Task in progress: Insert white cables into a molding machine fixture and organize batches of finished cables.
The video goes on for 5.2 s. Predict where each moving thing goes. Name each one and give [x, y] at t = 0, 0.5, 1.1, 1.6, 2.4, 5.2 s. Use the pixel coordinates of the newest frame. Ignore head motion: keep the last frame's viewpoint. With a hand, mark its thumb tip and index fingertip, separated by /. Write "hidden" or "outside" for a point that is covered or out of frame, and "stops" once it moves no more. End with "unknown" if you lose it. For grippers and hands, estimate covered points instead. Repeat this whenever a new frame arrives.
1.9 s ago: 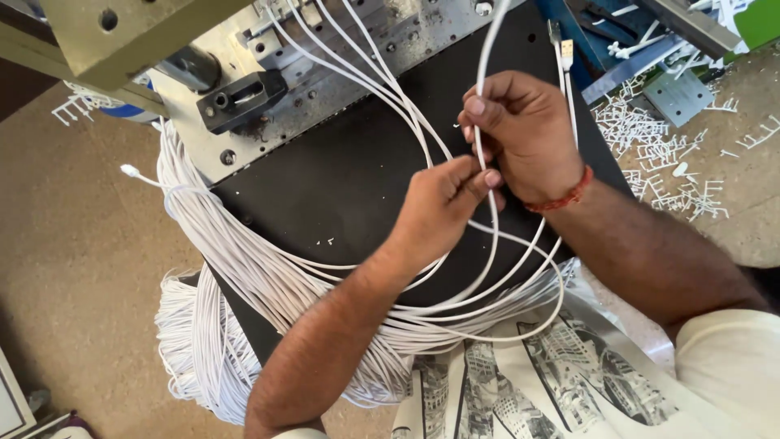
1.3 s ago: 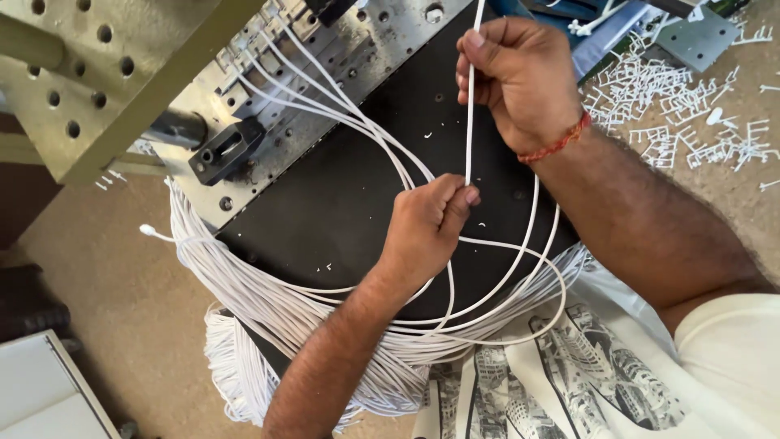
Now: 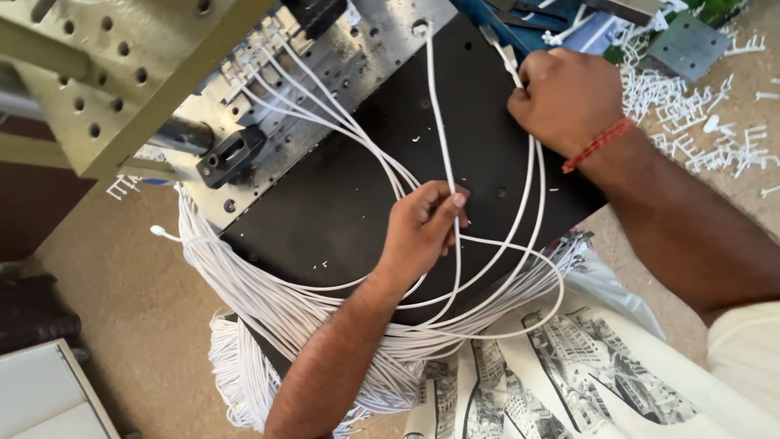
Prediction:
bunch of white cables with bare USB plugs: [531, 207] [470, 190] [392, 264] [390, 262] [449, 247] [494, 338]
white USB cable: [446, 159] [487, 184] hidden hidden hidden hidden
left hand: [460, 196]/[467, 200] [496, 216]/[493, 214] [348, 163]/[330, 125] [354, 166]/[360, 155] [392, 188]/[388, 177] unknown
right hand: [513, 96]/[532, 87] [459, 68]/[439, 68] [410, 153]/[393, 150] [414, 171]/[412, 185] [417, 179]/[414, 180] [675, 414]/[693, 380]

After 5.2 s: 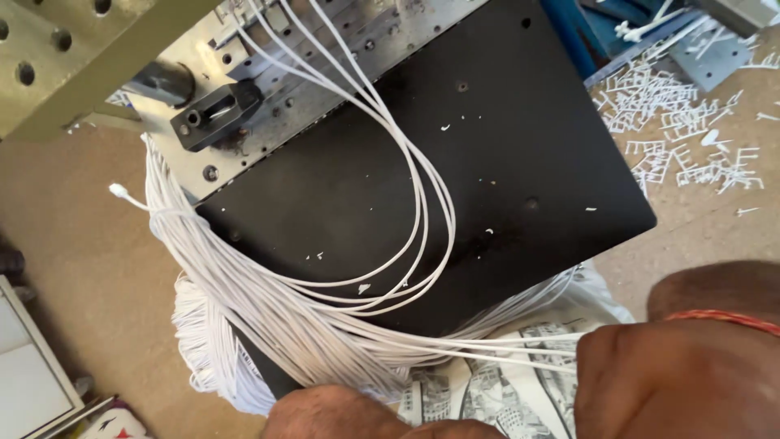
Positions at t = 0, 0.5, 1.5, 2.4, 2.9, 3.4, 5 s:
bunch of white cables with bare USB plugs: [512, 351] [531, 273] [512, 241] [519, 224] [506, 233] [506, 224] [511, 208]
right hand: outside/[735, 421] [482, 203]/[475, 218] [428, 171]/[414, 164] [427, 121]/[434, 105] [414, 140]/[395, 71] [413, 124]/[400, 54] [259, 162]/[256, 119]

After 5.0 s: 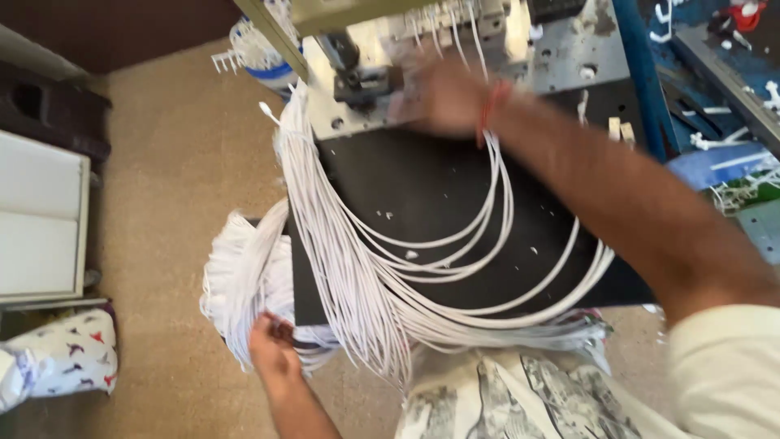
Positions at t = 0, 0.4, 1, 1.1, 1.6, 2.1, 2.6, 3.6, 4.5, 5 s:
slotted metal fixture bar: [728, 104] [728, 104] [728, 104] [728, 104] [728, 104] [728, 104] [728, 104] [697, 106] [519, 144] [498, 145]
bunch of white cables with bare USB plugs: [585, 262] [585, 262] [585, 262] [585, 262] [589, 250] [572, 247] [577, 253] [584, 301] [592, 254] [557, 272]
left hand: [265, 320]/[264, 312] [340, 311]/[325, 289] [338, 311]/[320, 291] [332, 311]/[313, 291] [244, 320]/[217, 300] [441, 262]/[436, 222] [601, 148]/[625, 127] [682, 100]/[685, 92] [528, 245]/[532, 204] [487, 214]/[472, 186]

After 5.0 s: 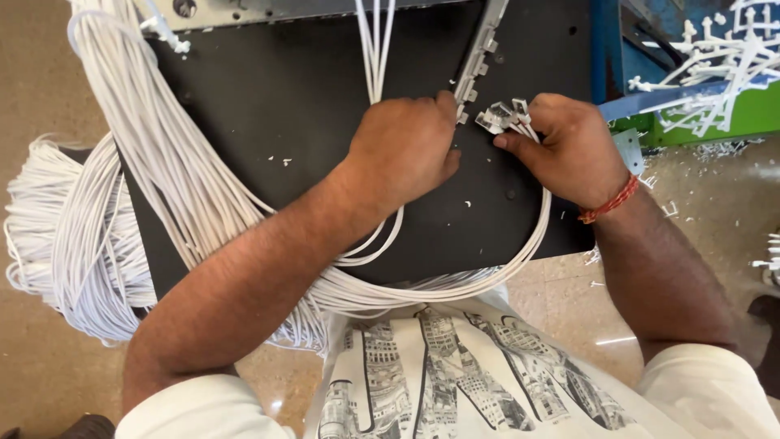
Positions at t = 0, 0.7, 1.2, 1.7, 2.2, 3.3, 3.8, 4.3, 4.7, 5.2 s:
slotted metal fixture bar: [477, 63] [493, 69] [493, 66] [494, 73] [494, 76] [493, 81] [493, 82] [490, 76] [470, 90] [471, 91]
bunch of white cables with bare USB plugs: [536, 238] [536, 223] [540, 225] [539, 209] [541, 210] [540, 214] [543, 215] [542, 225] [531, 241] [530, 242]
white USB cable: hidden hidden hidden hidden hidden [567, 159] [580, 195] [592, 295] [538, 355] [538, 358]
left hand: [449, 157]/[433, 118] [447, 153]/[438, 121] [443, 150]/[434, 120] [449, 150]/[441, 119] [447, 154]/[441, 119] [449, 155]/[445, 115] [449, 159]/[442, 120] [455, 158]/[457, 105] [451, 153]/[467, 95] [451, 154]/[468, 96]
right hand: [499, 144]/[516, 132] [508, 119]/[510, 114] [506, 119]/[524, 124] [522, 97]/[525, 93] [526, 98]/[526, 87] [574, 74]/[556, 70] [614, 101]/[585, 99] [674, 249]/[641, 243] [572, 261]/[565, 278] [574, 267]/[563, 278]

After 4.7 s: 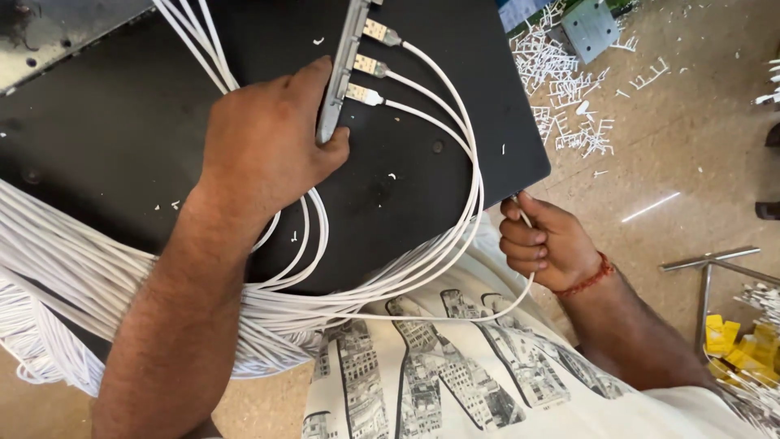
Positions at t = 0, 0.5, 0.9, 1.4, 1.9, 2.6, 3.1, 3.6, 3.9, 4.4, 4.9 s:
slotted metal fixture bar: [347, 46] [350, 46] [354, 49] [343, 45] [387, 19] [417, 19] [393, 28] stops
bunch of white cables with bare USB plugs: [475, 189] [476, 189] [480, 189] [473, 184] [499, 162] [515, 171] [501, 159] stops
white USB cable: [512, 307] [510, 312] [520, 313] [511, 226] [513, 203] [514, 207] [515, 214] outside hidden hidden hidden
left hand: [338, 135]/[323, 64] [337, 137]/[324, 65] [341, 140]/[323, 67] [334, 141]/[310, 72] [349, 134]/[329, 83] [351, 126]/[341, 78] [407, 165]/[381, 86] outside [299, 368]/[314, 366] [106, 437]/outside [422, 294]/[432, 246]
right hand: [524, 197]/[519, 219] [526, 204]/[516, 221] [526, 206]/[518, 223] [543, 156]/[545, 167] [502, 129]/[522, 127] [512, 137]/[522, 132] [592, 93]/[544, 112] outside/[533, 421] [488, 260]/[481, 230] [521, 259]/[505, 253] [626, 92]/[632, 63]

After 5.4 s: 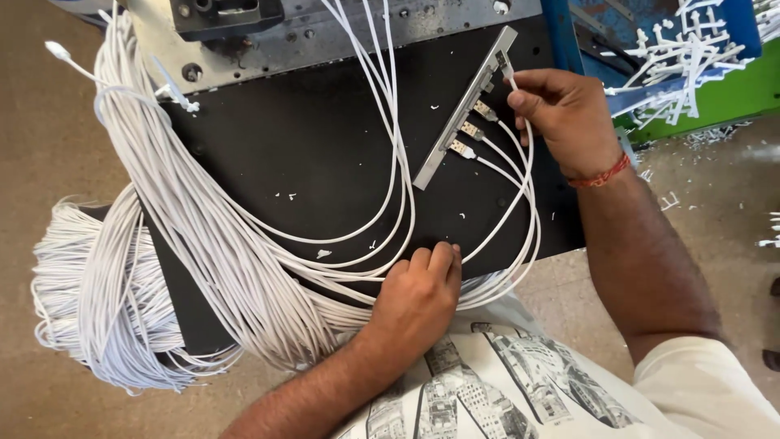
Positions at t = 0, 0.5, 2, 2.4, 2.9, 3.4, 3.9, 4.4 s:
slotted metal fixture bar: [464, 109] [466, 95] [461, 109] [455, 118] [443, 151] stops
slotted metal fixture bar: hidden hidden hidden hidden hidden outside outside [379, 92]
bunch of white cables with bare USB plugs: [534, 222] [526, 214] [537, 212] [530, 223] [524, 241] stops
bunch of white cables with molded plugs: [401, 152] [401, 152] [401, 152] [401, 152] [401, 152] [401, 152] [397, 152] [253, 411]
white USB cable: [518, 201] [533, 190] [526, 195] [519, 208] [516, 226] stops
left hand: [444, 277]/[451, 248] [439, 197]/[426, 141] [454, 172]/[426, 160] [445, 159]/[424, 156] [413, 118]/[400, 100] [397, 122]/[363, 86] [405, 120]/[429, 139] outside/[234, 413]
right hand: [512, 98]/[510, 83] [514, 88]/[513, 99] outside outside [555, 6]/[548, 5] outside outside [431, 72]/[423, 17]

